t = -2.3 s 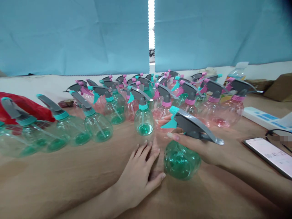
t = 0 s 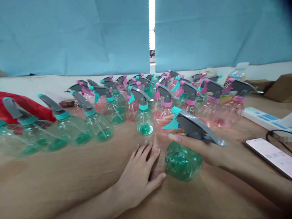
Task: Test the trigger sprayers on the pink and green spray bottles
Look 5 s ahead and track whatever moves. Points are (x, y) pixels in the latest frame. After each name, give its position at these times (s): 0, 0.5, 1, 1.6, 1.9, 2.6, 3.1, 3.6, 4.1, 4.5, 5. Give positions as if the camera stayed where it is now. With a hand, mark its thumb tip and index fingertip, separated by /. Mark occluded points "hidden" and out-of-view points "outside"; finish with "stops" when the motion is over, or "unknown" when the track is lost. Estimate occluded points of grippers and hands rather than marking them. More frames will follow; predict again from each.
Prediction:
green spray bottle: (185, 153) (185, 154) (185, 154) (185, 153) (185, 153) (185, 154) (185, 154) (186, 154) (189, 155) (192, 157) (192, 159)
right hand: (170, 134)/(161, 115) (170, 133)/(160, 116) (171, 133)/(164, 131) (173, 132)/(177, 136) (171, 134)/(166, 129) (172, 133)/(169, 130) (172, 134)/(163, 121) (171, 136)/(165, 127) unknown

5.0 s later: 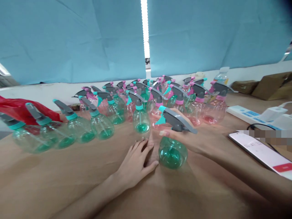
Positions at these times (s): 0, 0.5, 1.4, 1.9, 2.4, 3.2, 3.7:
green spray bottle: (174, 145) (173, 145) (123, 125) (121, 123) (120, 119) stops
left hand: (157, 163)/(155, 145) (143, 167)/(146, 155) (114, 164)/(117, 158) (121, 174)/(123, 156) (120, 172)/(122, 155) (117, 168)/(121, 156) (126, 156)/(129, 146)
right hand: (159, 131)/(159, 115) (174, 151)/(177, 132) (113, 127)/(123, 117) (119, 127)/(125, 113) (117, 134)/(122, 122) (141, 119)/(147, 114) (133, 119)/(145, 114)

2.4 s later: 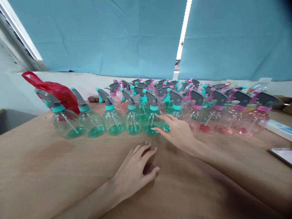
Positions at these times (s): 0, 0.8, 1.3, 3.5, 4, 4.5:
green spray bottle: (174, 114) (174, 114) (175, 117) (225, 142) (230, 139) (229, 140)
left hand: (155, 168)/(156, 151) (153, 164)/(156, 152) (165, 153)/(166, 142) unknown
right hand: (155, 128)/(157, 117) (180, 116)/(184, 113) (171, 116)/(178, 112) (221, 125)/(212, 125) (223, 126)/(211, 126) (223, 127)/(206, 120)

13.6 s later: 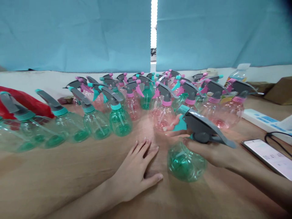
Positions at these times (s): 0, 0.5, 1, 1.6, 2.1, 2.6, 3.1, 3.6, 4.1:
green spray bottle: (188, 152) (186, 154) (164, 139) (144, 126) (141, 117) (141, 114) stops
pink spray bottle: (165, 112) (165, 112) (165, 112) (165, 112) (165, 112) (165, 112) (165, 112) (165, 114) (177, 147)
left hand: (163, 178)/(158, 149) (163, 178)/(158, 148) (163, 178)/(158, 149) (138, 176)/(139, 156) (138, 176)/(139, 156) (137, 174)/(139, 155) (146, 164)/(150, 151) (150, 156)/(153, 146) (177, 170)/(165, 139)
right hand: (181, 139)/(170, 135) (174, 140)/(170, 132) unknown

